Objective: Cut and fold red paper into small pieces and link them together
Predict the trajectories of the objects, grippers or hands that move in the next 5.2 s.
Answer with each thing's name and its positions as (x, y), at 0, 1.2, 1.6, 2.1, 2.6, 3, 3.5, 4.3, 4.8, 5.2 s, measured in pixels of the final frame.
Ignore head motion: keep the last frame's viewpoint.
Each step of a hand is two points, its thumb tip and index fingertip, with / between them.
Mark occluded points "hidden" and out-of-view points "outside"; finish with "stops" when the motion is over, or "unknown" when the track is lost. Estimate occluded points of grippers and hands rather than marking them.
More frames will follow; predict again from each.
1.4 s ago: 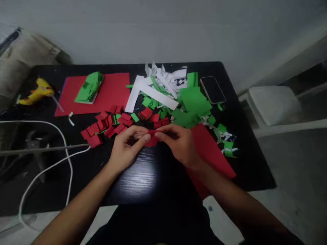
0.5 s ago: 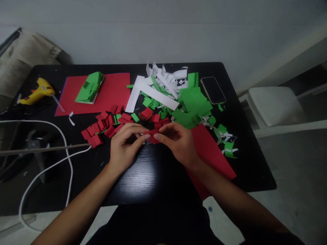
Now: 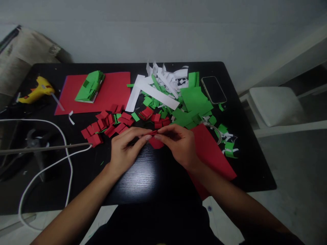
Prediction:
right hand: (154, 135)/(158, 132) (154, 135)/(155, 134) (157, 136)/(152, 129) (157, 135)/(153, 133) (157, 136)/(153, 135) (154, 137)/(152, 135) (157, 130)/(157, 132) (157, 132)/(155, 127) (157, 137)/(152, 129) (154, 136)/(153, 133)

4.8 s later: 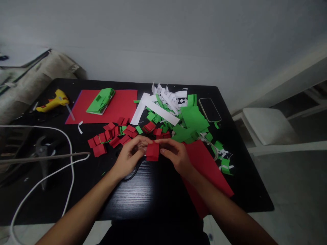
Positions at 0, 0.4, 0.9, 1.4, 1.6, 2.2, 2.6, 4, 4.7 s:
folded red paper strip: (153, 152) (155, 154) (155, 149) (155, 151) (155, 150) (155, 151) (153, 150) (155, 160) (155, 162)
right hand: (159, 150)/(155, 143) (157, 149)/(156, 147) (156, 146)/(159, 147) (157, 148)/(160, 149) (156, 147)/(159, 149) (156, 146)/(163, 146) (159, 149)/(154, 144) (157, 149)/(157, 146) (157, 149)/(157, 148)

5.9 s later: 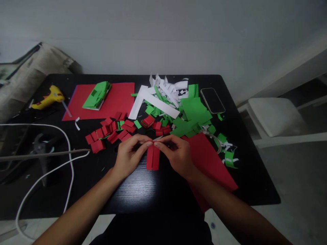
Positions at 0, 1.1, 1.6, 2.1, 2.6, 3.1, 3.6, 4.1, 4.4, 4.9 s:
folded red paper strip: (153, 157) (149, 154) (153, 141) (153, 149) (152, 146) (153, 147) stops

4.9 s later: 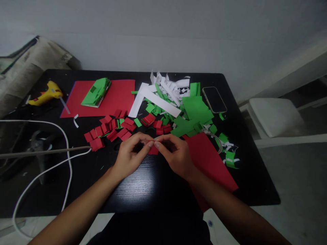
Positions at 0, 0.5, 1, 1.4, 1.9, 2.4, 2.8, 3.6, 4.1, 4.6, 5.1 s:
folded red paper strip: (153, 148) (153, 148) (153, 148) (154, 148) (154, 150) (153, 149) (153, 148) (155, 143) (155, 142) (160, 138) (157, 140)
left hand: (152, 143)/(154, 142) (151, 143)/(151, 144) (152, 142)/(151, 144) (151, 142)/(151, 143) (152, 144)/(152, 146) (149, 142)/(150, 145) (148, 141)/(149, 144) (150, 140)/(151, 134) (151, 140)/(150, 132) (155, 146)/(154, 135) (153, 144)/(154, 132)
right hand: (156, 144)/(155, 142) (156, 143)/(156, 143) (157, 143)/(157, 144) (157, 142)/(158, 143) (155, 143)/(155, 145) (157, 141)/(157, 143) (158, 140)/(158, 142) (158, 138)/(157, 135) (158, 137)/(157, 135) (163, 132)/(164, 131) (158, 138)/(161, 137)

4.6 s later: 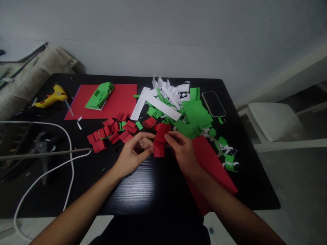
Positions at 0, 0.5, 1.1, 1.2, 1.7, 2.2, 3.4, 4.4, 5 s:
folded red paper strip: (160, 140) (158, 143) (154, 145) stops
left hand: (155, 148)/(155, 137) (154, 147)/(155, 134) (151, 143)/(152, 142) (152, 144)/(152, 141) (154, 142)/(149, 143) (153, 141)/(149, 142) (154, 142)/(152, 140) (156, 144)/(155, 140) (156, 144)/(155, 141)
right hand: (164, 135)/(165, 134) (159, 141)/(161, 139) (159, 144)/(157, 141) (159, 144)/(157, 142) (157, 142)/(160, 143) (157, 142)/(160, 143) (158, 142)/(159, 141) (157, 144)/(159, 140) (155, 146)/(157, 140)

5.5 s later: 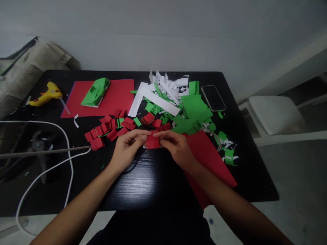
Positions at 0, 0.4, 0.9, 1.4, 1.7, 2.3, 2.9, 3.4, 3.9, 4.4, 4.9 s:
left hand: (148, 136)/(151, 134) (153, 141)/(152, 139) (148, 138)/(152, 140) (150, 140)/(150, 135) (150, 140)/(151, 136) (153, 141)/(153, 138) (153, 141)/(153, 138) (153, 140)/(154, 140) stops

